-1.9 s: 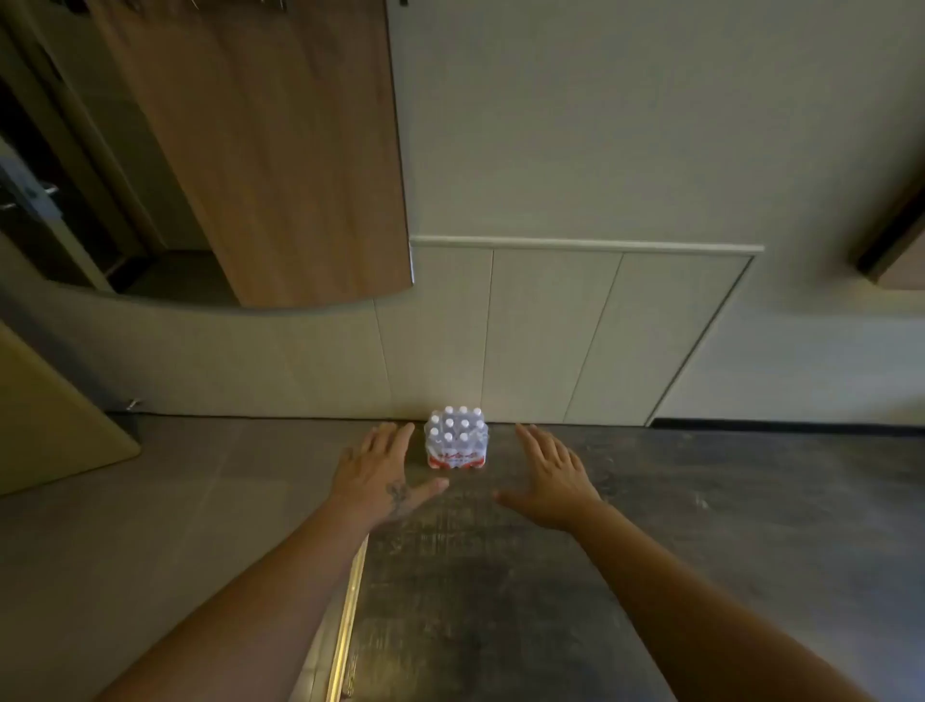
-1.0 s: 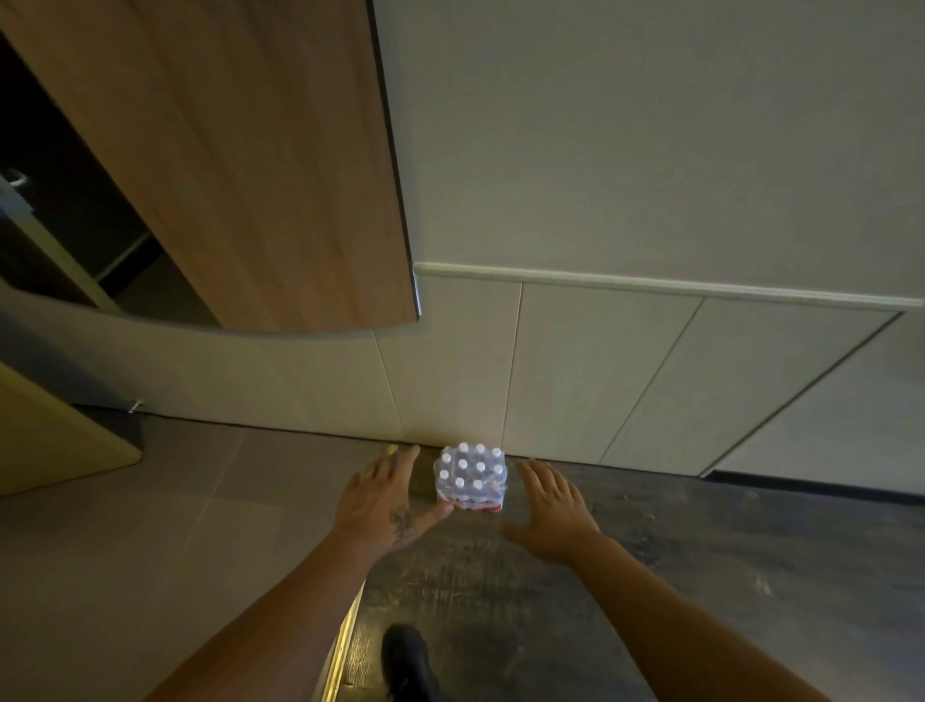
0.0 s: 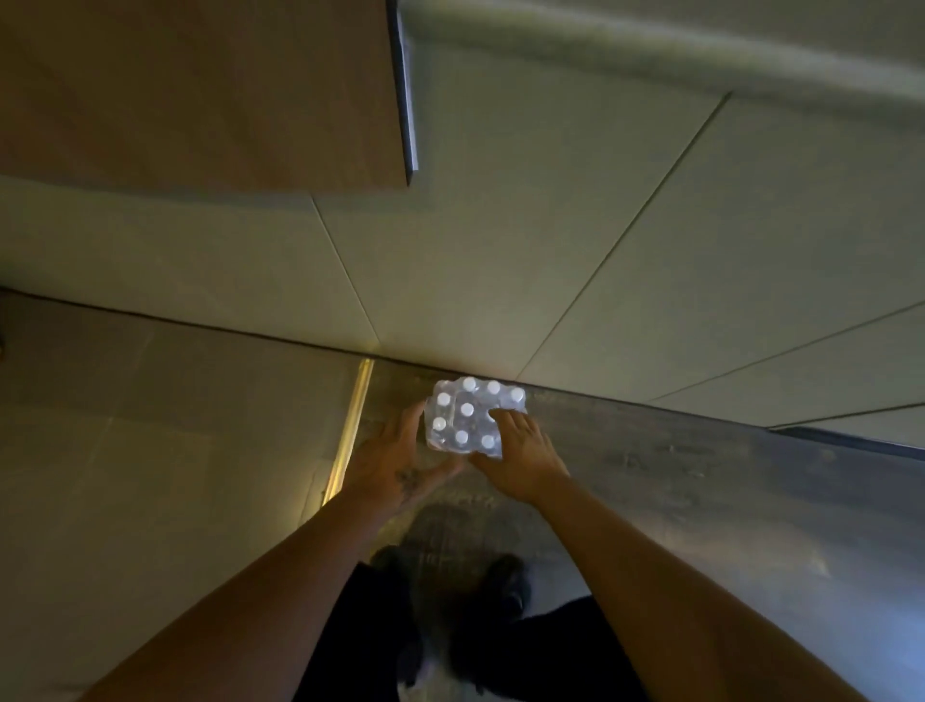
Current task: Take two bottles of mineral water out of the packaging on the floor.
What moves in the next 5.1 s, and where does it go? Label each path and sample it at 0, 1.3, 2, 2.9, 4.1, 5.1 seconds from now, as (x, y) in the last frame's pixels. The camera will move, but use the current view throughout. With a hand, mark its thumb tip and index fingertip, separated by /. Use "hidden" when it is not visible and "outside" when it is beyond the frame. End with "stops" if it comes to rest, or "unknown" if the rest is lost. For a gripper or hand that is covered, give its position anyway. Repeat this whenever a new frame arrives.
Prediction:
clear water bottle with red and white label: hidden (475, 388) (475, 358) (470, 348) (482, 353) (456, 372)
clear water bottle with red and white label: hidden (483, 421) (483, 421) (488, 399) (503, 380) (506, 382)
left hand: (471, 458)/(427, 400) (487, 420)/(466, 379) (487, 405)/(470, 374) (478, 398)/(467, 365) (489, 403)/(480, 367) (475, 430)/(460, 408)
right hand: (469, 453)/(492, 410) (482, 375)/(489, 358) (506, 363)/(503, 369) (497, 392)/(503, 377) (482, 396)/(494, 373) (492, 433)/(505, 409)

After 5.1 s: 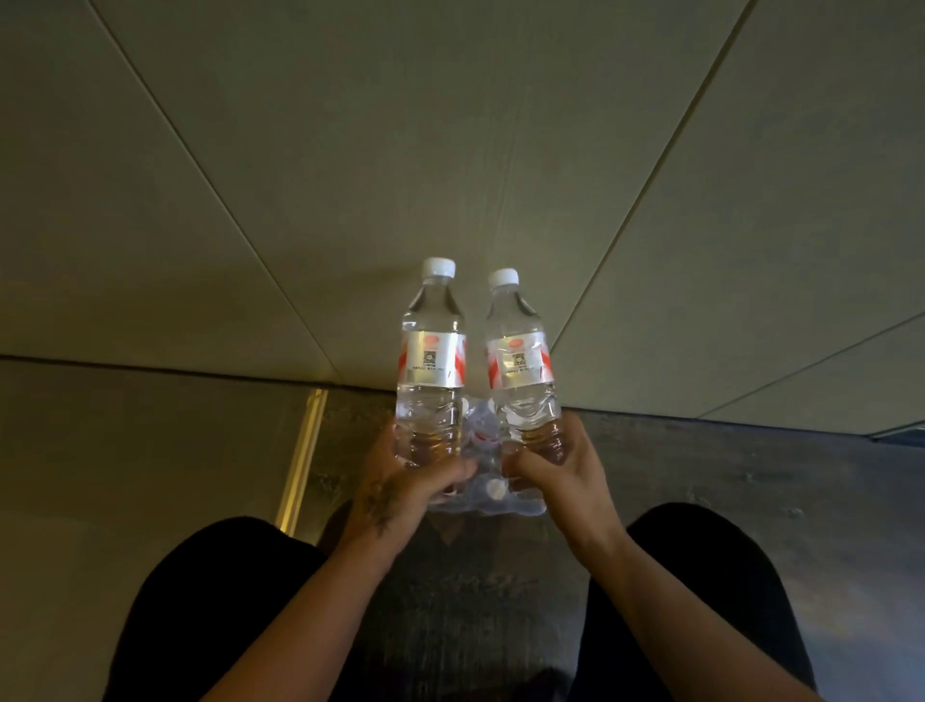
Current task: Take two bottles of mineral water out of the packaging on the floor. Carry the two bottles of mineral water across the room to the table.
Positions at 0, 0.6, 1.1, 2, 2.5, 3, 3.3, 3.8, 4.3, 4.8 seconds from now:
clear water bottle with red and white label: (432, 369) (413, 331) hidden hidden hidden hidden hidden hidden hidden hidden
clear water bottle with red and white label: (522, 373) (591, 337) hidden hidden hidden hidden hidden hidden hidden hidden
right hand: (506, 471)/(523, 427) (555, 462)/(565, 420) unknown

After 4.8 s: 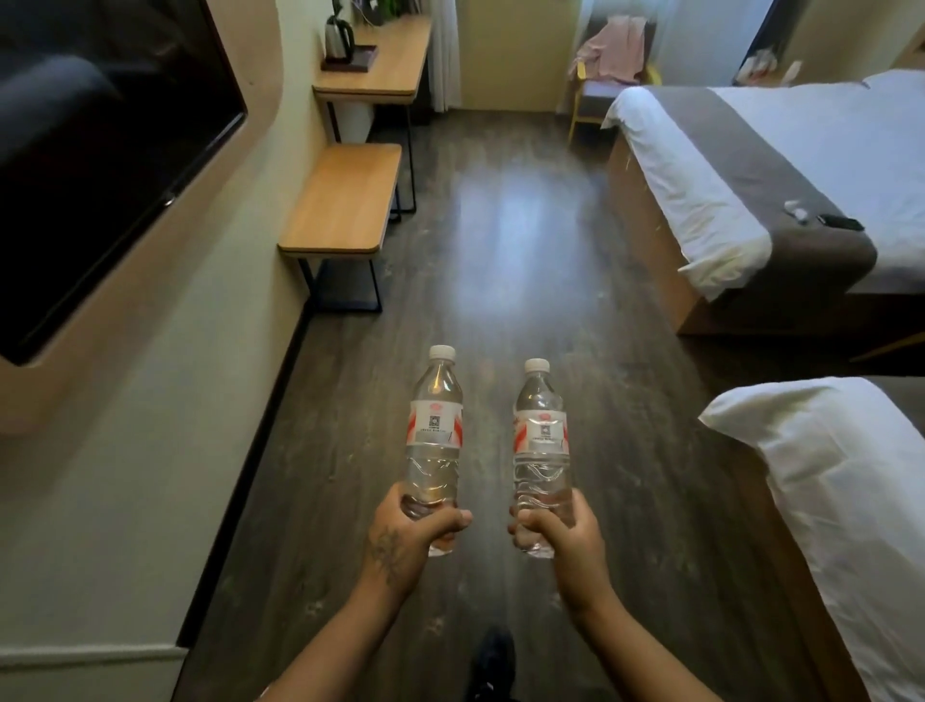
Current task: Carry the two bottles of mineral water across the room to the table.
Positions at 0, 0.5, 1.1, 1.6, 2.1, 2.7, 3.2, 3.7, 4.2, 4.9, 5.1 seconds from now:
clear water bottle with red and white label: (434, 444) (448, 247) (455, 129) (473, 76) (472, 47) (470, 18) outside outside outside outside outside
clear water bottle with red and white label: (541, 454) (524, 262) (509, 153) (517, 94) (510, 67) (502, 30) (503, 8) outside outside outside outside
left hand: (468, 517)/(441, 490) (472, 284)/(457, 284) (469, 145)/(459, 158) (488, 85)/(477, 102) (484, 52)/(477, 70) (480, 23)/(474, 38) outside/(474, 13) outside outside outside outside
right hand: (520, 517)/(531, 494) (513, 290)/(521, 292) (496, 169)/(505, 178) (510, 107)/(514, 115) (503, 77)/(508, 86) (496, 35)/(500, 46) (497, 14)/(500, 23) outside/(493, 8) outside outside outside

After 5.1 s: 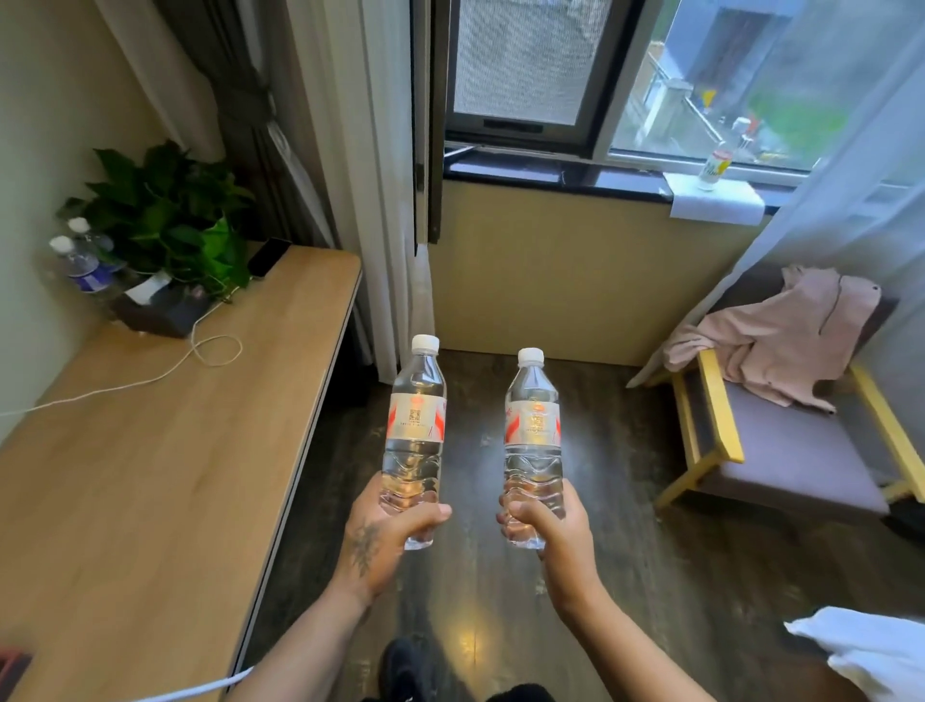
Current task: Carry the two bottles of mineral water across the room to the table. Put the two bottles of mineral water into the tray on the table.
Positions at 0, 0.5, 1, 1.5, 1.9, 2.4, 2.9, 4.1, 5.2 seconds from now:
clear water bottle with red and white label: (415, 439) (393, 384) (219, 493) outside outside outside outside outside outside
clear water bottle with red and white label: (532, 444) (496, 378) (316, 406) (120, 576) (9, 611) outside outside outside outside
left hand: (444, 509)/(424, 476) (431, 438)/(407, 421) (315, 512)/(277, 518) outside outside outside outside outside outside
right hand: (511, 506)/(520, 479) (493, 428)/(492, 409) (351, 459)/(339, 444) (202, 614)/(190, 592) (80, 658)/(85, 627) outside/(14, 611) outside outside outside

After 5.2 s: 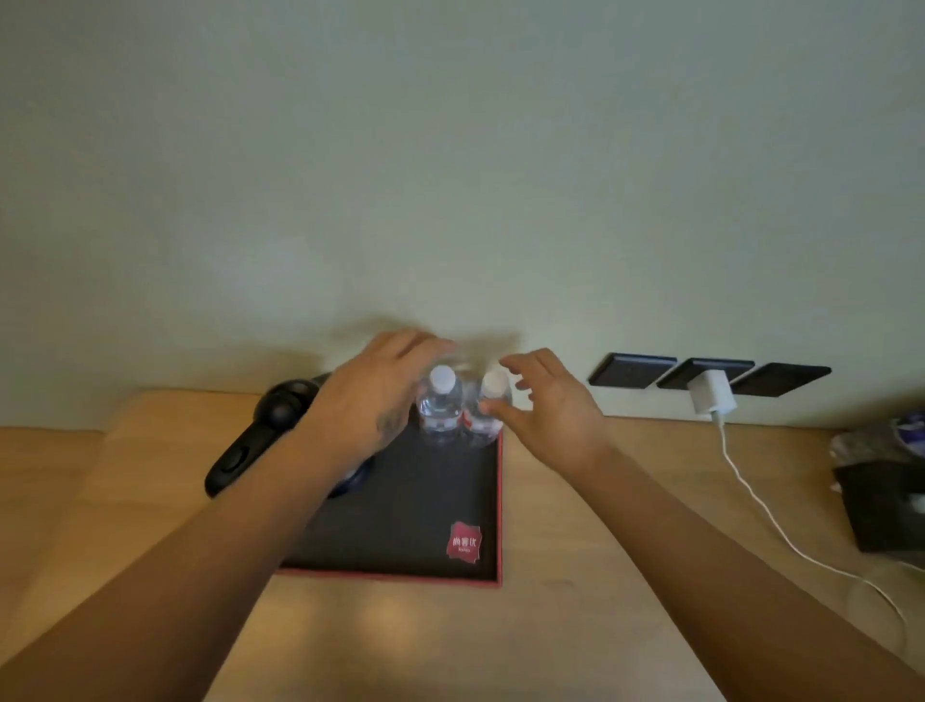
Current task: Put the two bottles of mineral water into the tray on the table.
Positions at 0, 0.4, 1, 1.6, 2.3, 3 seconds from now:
left hand: (414, 378)/(454, 338) (433, 379)/(456, 370) (460, 381)/(441, 363) (443, 378)/(425, 365) (453, 414)/(428, 374) (446, 432)/(435, 404)
right hand: (484, 402)/(502, 364) (484, 386)/(491, 364) (485, 387)/(495, 364) (491, 389)/(482, 367) (476, 440)/(499, 383) (480, 429)/(500, 390)

